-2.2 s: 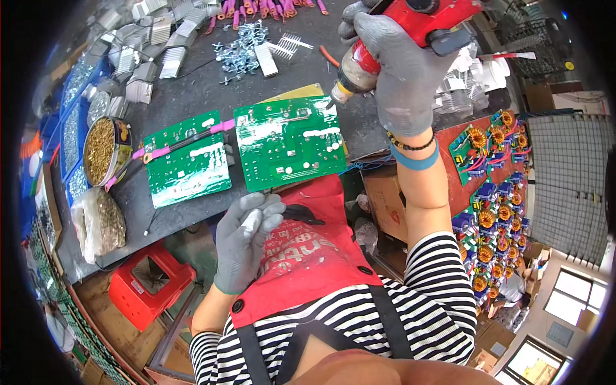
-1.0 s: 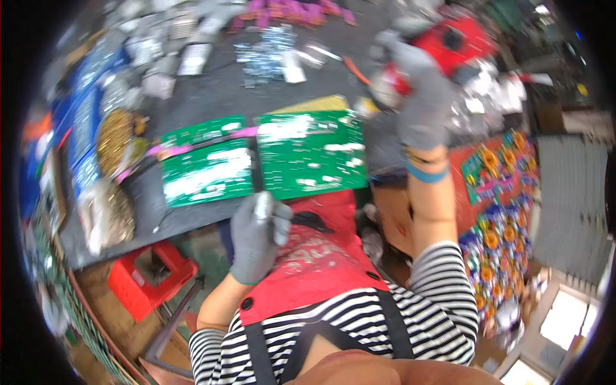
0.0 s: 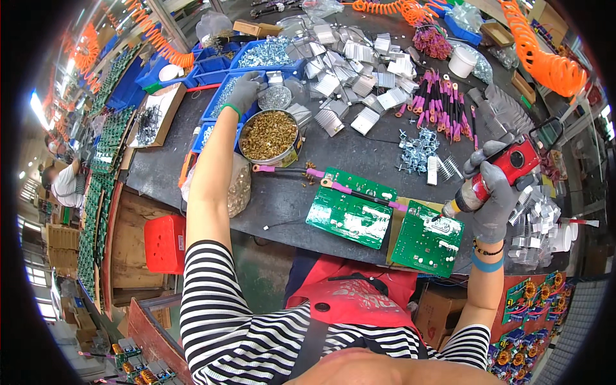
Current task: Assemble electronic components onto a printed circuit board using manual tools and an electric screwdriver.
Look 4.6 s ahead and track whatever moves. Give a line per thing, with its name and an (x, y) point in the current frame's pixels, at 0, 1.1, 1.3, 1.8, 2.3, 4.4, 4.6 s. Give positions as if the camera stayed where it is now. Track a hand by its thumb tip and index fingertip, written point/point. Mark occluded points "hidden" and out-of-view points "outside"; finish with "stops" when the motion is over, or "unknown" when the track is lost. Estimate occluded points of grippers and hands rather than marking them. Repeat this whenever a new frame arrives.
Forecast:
red pneumatic screwdriver: (496, 175) (449, 76) stops
circuit board with pink-tipped cables: (351, 208) (367, 202) (348, 236) (140, 333) (143, 358) hidden hidden
circuit board with pink-tipped cables: (427, 239) (426, 257) (429, 271) (370, 281) (362, 274) hidden hidden
left hand: (262, 80)/(258, 74) (330, 156)/(340, 166) (319, 177)/(325, 179) (111, 287)/(109, 289) (108, 337)/(114, 343) (139, 236)/(138, 238) (329, 213)/(321, 209)
right hand: (487, 166)/(489, 144) (410, 210)/(412, 206) (423, 224)/(426, 221) (416, 240)/(415, 229) (405, 231)/(401, 223) (343, 282)/(349, 265) (334, 278)/(344, 259)

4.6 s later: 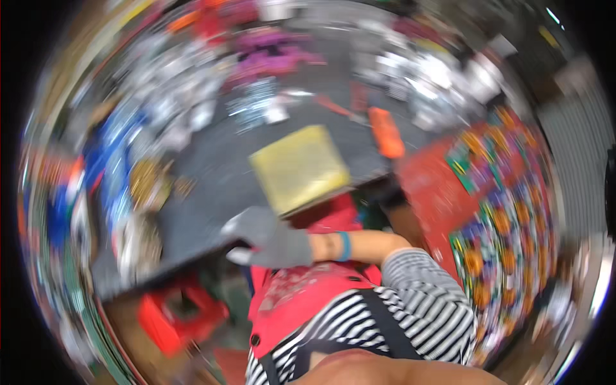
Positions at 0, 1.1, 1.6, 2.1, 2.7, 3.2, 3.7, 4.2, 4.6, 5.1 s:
circuit board with copper coil: (472, 162) (462, 176) (463, 189) (449, 176) (248, 182) (241, 176) (248, 181) stops
circuit board with copper coil: hidden (501, 212) (493, 204) (495, 207) (388, 143) (320, 145) stops
orange and grey electric screwdriver: (383, 128) (383, 128) (383, 128) (383, 128) (383, 128) (383, 128) (385, 127) (380, 181) (373, 185) (384, 200)
left hand: (216, 205)/(210, 205) (299, 186)/(300, 177) (446, 169)/(452, 152) (435, 155)/(438, 141) (229, 196)/(218, 179) (231, 193)/(216, 179) (277, 167)/(264, 141) (332, 20)/outside (329, 19)/outside (353, 123)/(356, 92)
right hand: (233, 259)/(226, 237) (451, 150)/(453, 142) (499, 181)/(499, 179) (496, 215)/(500, 205) (380, 170)/(399, 156) (305, 160)/(331, 143) (380, 136)/(384, 130) (373, 221)/(361, 196) (372, 231)/(363, 204) (370, 243)/(366, 212)

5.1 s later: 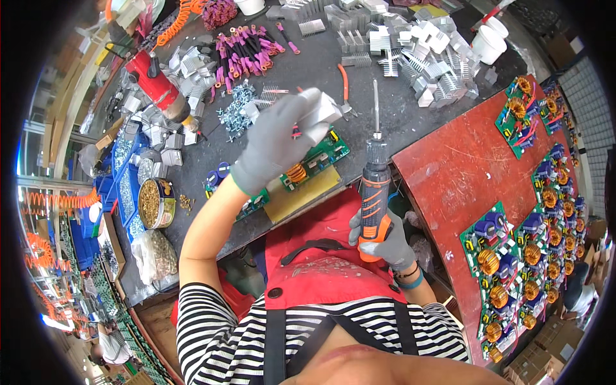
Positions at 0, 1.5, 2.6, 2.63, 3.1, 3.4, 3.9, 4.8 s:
orange and grey electric screwdriver: (374, 200) (374, 207) (355, 214) (354, 213) (352, 212) (347, 211) (343, 214) (316, 245)
aluminium heat sink: (322, 112) (322, 129) stops
aluminium heat sink: (310, 127) (219, 166) (233, 175) (232, 175) (229, 176) (231, 179) (234, 184) (234, 184)
left hand: (321, 125)/(314, 91) (238, 153)/(213, 130) (244, 178)/(236, 161) (244, 177)/(236, 160) (237, 181)/(227, 161) (239, 185)/(232, 165) (223, 148)/(221, 138) (214, 200)/(222, 178)
right hand: (362, 247)/(358, 213) (366, 253)/(361, 223) (354, 260)/(348, 229) (353, 260)/(348, 229) (353, 258)/(346, 230) (349, 258)/(342, 230) (347, 261)/(339, 232) (342, 283)/(333, 254)

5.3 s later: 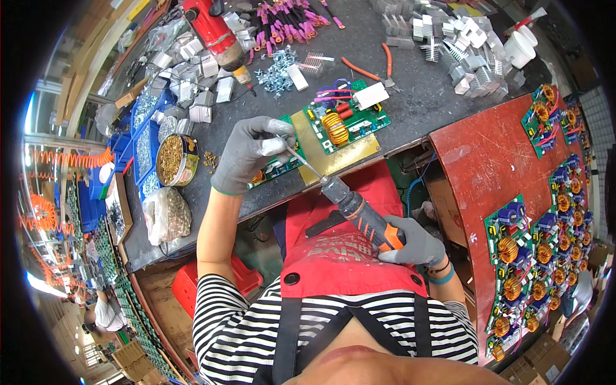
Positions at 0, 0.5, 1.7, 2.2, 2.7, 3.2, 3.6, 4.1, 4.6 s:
orange and grey electric screwdriver: (364, 216) (377, 206) (394, 219) (409, 209) (396, 212) (392, 204) (395, 198) stops
aluminium heat sink: (371, 95) (371, 95) (371, 95) (365, 91) stops
small silver screw: (283, 141) (303, 128) (357, 123) (393, 107) (372, 114) (366, 111) stops
left hand: (281, 145)/(287, 132) (295, 124)/(305, 119) (357, 112)/(364, 119) (363, 100)/(364, 74) (353, 101)/(356, 77) (355, 97)/(355, 76) stops
right hand: (379, 258)/(375, 225) (390, 240)/(400, 207) (399, 255)/(391, 233) (406, 238)/(405, 223) (395, 241)/(396, 226) (393, 232)/(393, 219) (397, 223)/(395, 217) (399, 223)/(398, 214) (401, 219)/(398, 212)

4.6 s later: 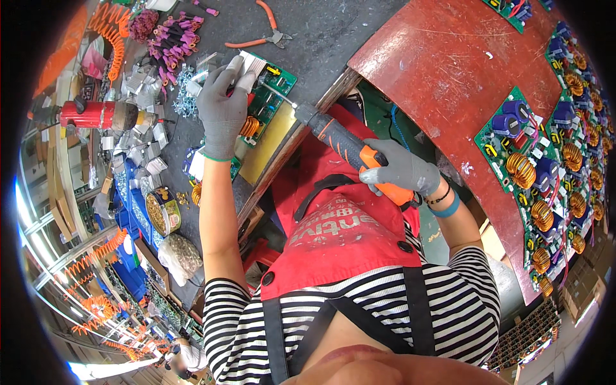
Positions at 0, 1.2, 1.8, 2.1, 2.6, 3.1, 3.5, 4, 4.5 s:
left hand: (249, 75)/(240, 58) (254, 86)/(240, 61) (253, 87)/(241, 61) (254, 86)/(241, 62) (243, 81)/(239, 59) (242, 79)/(237, 61) (238, 77)/(235, 57) (227, 75)/(224, 55) (233, 72)/(227, 52)
right hand: (363, 178)/(362, 168) (365, 174)/(355, 167) (363, 184)/(352, 143) (360, 185)/(351, 139) (360, 177)/(347, 147) (363, 176)/(344, 158) (367, 161)/(349, 157) (364, 151)/(340, 163) (361, 146)/(326, 150)

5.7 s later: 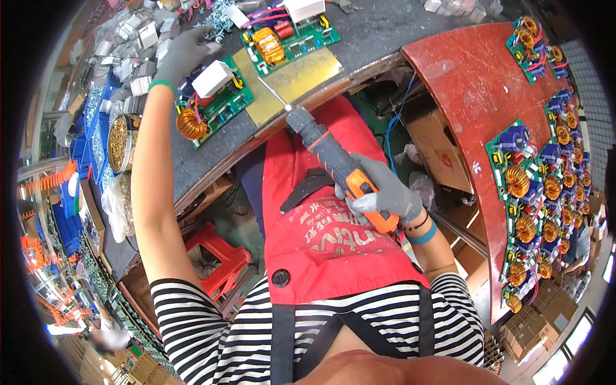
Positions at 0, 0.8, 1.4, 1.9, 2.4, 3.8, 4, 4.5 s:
orange and grey electric screwdriver: (339, 166) (335, 152) (315, 167) (319, 170) (315, 160) (334, 149) (328, 157) (305, 179)
small silver screw: hidden hidden (196, 93) (203, 94) (217, 79) (253, 47) (250, 55) (232, 86)
left hand: (216, 44)/(209, 28) (198, 37)/(199, 31) (196, 105)/(191, 83) (203, 104)/(203, 85) (187, 93)/(180, 68) (216, 96)/(209, 65) (215, 93)/(211, 66) (214, 82)/(209, 59)
right hand: (355, 207)/(336, 172) (356, 195)/(331, 157) (349, 219)/(312, 174) (342, 221)/(316, 164) (333, 212)/(318, 147) (344, 196)/(334, 141) (337, 205)/(330, 148) (311, 225)/(309, 170)

